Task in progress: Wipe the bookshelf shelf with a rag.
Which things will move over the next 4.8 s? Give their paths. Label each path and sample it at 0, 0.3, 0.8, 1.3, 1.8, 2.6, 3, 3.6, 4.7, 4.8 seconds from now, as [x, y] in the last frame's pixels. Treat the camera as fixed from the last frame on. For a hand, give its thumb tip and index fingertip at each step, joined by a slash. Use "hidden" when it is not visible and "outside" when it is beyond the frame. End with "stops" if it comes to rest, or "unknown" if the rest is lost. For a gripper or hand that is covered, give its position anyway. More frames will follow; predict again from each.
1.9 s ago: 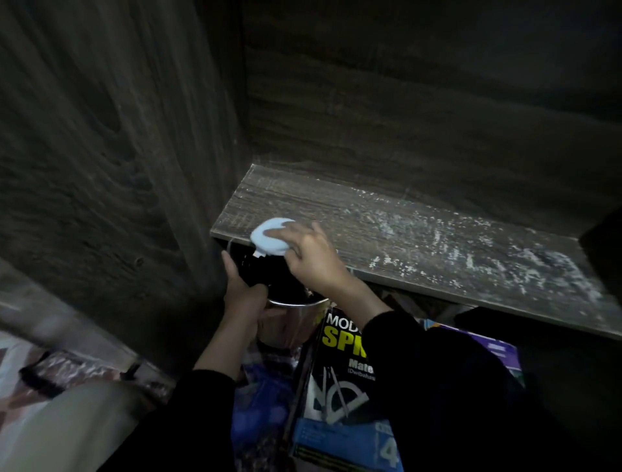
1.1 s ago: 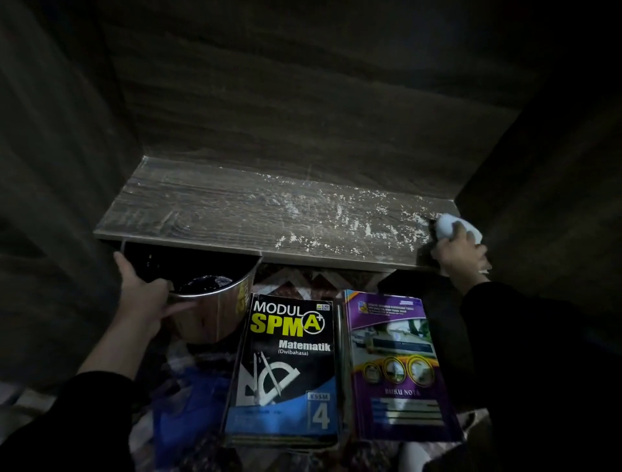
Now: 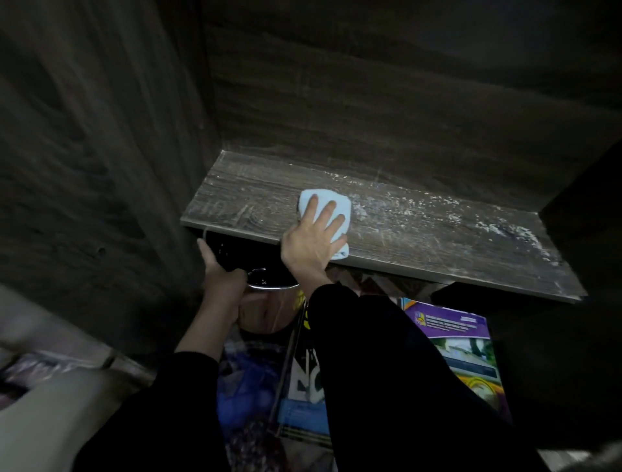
light blue rag: [326, 216] [282, 216] [253, 237] [318, 203] [538, 215] [497, 204] [431, 194] [323, 180] [251, 227] [256, 217]
right hand: [298, 225]/[319, 195] [271, 241]/[270, 202] [277, 243]/[252, 216] [331, 208]/[321, 200] [569, 218]/[582, 206] [481, 209]/[503, 199] [412, 198]/[434, 185] [321, 193]/[321, 170] [269, 243]/[255, 211] [271, 225]/[260, 193]

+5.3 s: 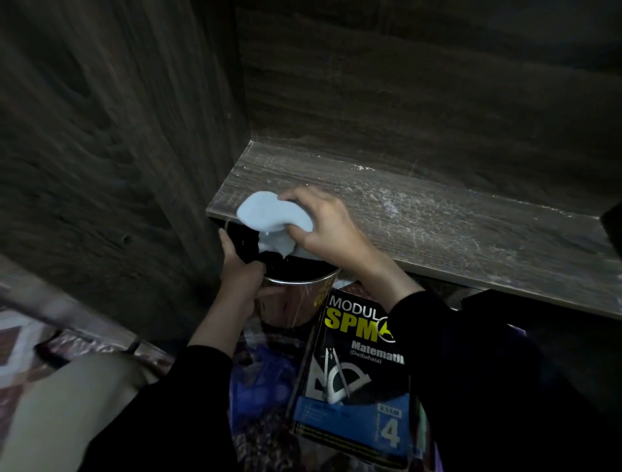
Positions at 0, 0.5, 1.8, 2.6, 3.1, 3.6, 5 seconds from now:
light blue rag: [274, 219] [371, 189] [289, 236] [363, 183] [284, 190] [360, 183] [592, 220]
right hand: [290, 227]/[280, 198] [387, 170]/[389, 154] [299, 236]/[294, 212] [378, 168]/[392, 150] [278, 213]/[279, 180] [357, 198]/[368, 167] [565, 238]/[593, 217]

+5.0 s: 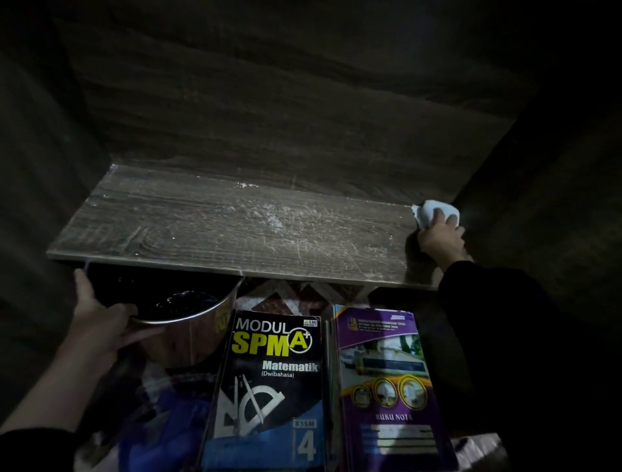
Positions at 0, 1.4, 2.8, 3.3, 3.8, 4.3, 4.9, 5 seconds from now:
light blue rag: [438, 214] [344, 202] [235, 184] [210, 179] [167, 184] [141, 261] [206, 209] [168, 230]
left hand: [134, 314]/[83, 271] [137, 313]/[94, 261] [135, 308]/[71, 265] [131, 311]/[68, 267] [131, 310]/[67, 269] [129, 308]/[68, 268] [125, 310]/[66, 271] [125, 308]/[64, 272]
right hand: [423, 231]/[440, 211] [313, 200]/[318, 206] [223, 199]/[234, 176] [218, 189]/[199, 162] [182, 201]/[174, 168] [159, 269]/[123, 244] [216, 230]/[214, 196] [186, 252]/[172, 215]

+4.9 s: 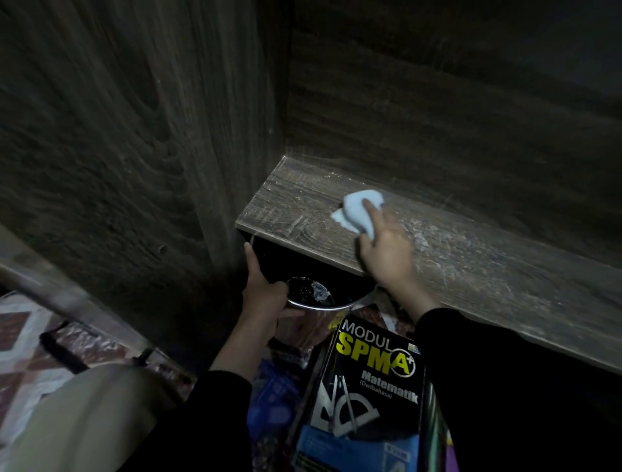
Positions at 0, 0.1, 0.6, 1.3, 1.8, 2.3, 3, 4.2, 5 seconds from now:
light blue rag: [360, 212] [327, 225] [366, 189] [298, 164] [266, 196] [309, 204] [286, 163] [270, 210] [305, 235]
shiny metal pot: [309, 300] [310, 300] [300, 300] [295, 296] [294, 291] [296, 293] [297, 291] [292, 292] [296, 297]
left hand: [281, 286]/[245, 240] [281, 284]/[244, 241] [273, 289]/[234, 242] [267, 290]/[231, 242] [274, 283]/[230, 229] [270, 290]/[232, 239] [270, 290]/[231, 237] [274, 278]/[228, 227] [268, 285]/[229, 238]
right hand: [365, 233]/[370, 201] [337, 248]/[334, 212] [375, 207]/[378, 179] [310, 176]/[303, 152] [273, 208]/[261, 181] [318, 197]/[309, 164] [282, 170]/[284, 156] [267, 225]/[242, 212] [307, 263]/[286, 233]

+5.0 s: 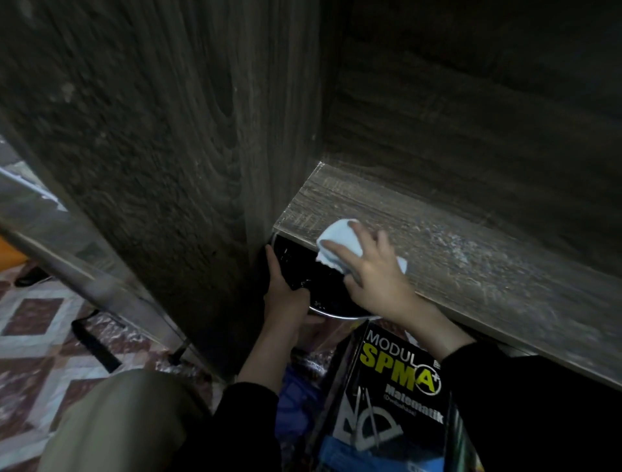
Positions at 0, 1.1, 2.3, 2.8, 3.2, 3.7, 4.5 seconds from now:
light blue rag: [343, 244] [295, 230] [329, 245] [377, 194] [327, 248] [507, 276] [553, 268]
left hand: [303, 292]/[267, 242] [303, 291]/[269, 240] [302, 293]/[267, 243] [307, 294]/[269, 244] [308, 296]/[276, 243] [315, 298]/[283, 246] [316, 297]/[284, 249]
right hand: [344, 273]/[324, 241] [309, 238]/[284, 224] [348, 281]/[327, 273] [362, 202]/[373, 178] [345, 280]/[314, 247] [487, 286]/[502, 260] [551, 299]/[562, 262]

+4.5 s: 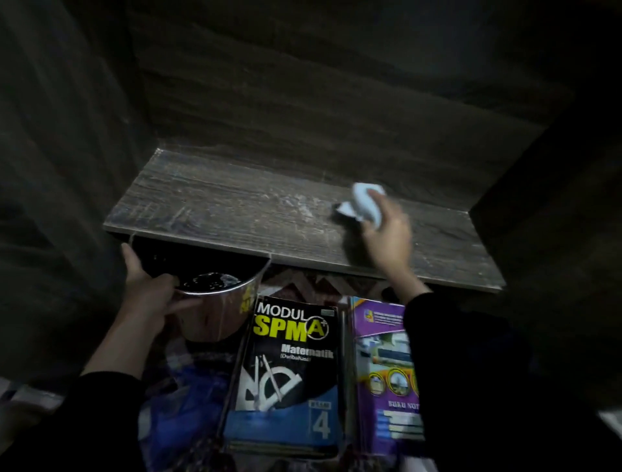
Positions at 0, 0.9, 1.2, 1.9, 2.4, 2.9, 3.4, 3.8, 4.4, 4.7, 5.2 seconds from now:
light blue rag: [364, 203] [286, 211] [182, 230] [436, 193] [421, 206] [369, 195] [310, 196] [279, 177] [204, 172] [189, 224] [228, 214]
left hand: [173, 285]/[125, 246] [174, 285]/[126, 244] [178, 269]/[118, 238] [174, 283]/[132, 239] [176, 285]/[134, 239] [174, 284]/[133, 238] [176, 283]/[125, 244] [170, 283]/[124, 242] [170, 284]/[113, 235] [168, 283]/[117, 241] [166, 281]/[114, 243]
right hand: [367, 228]/[370, 197] [266, 223]/[277, 196] [192, 257]/[164, 220] [439, 201]/[445, 188] [402, 205]/[424, 201] [370, 191]/[365, 179] [284, 186]/[302, 180] [280, 170]/[282, 158] [192, 187]/[193, 162] [208, 236]/[181, 221] [219, 232]/[217, 199]

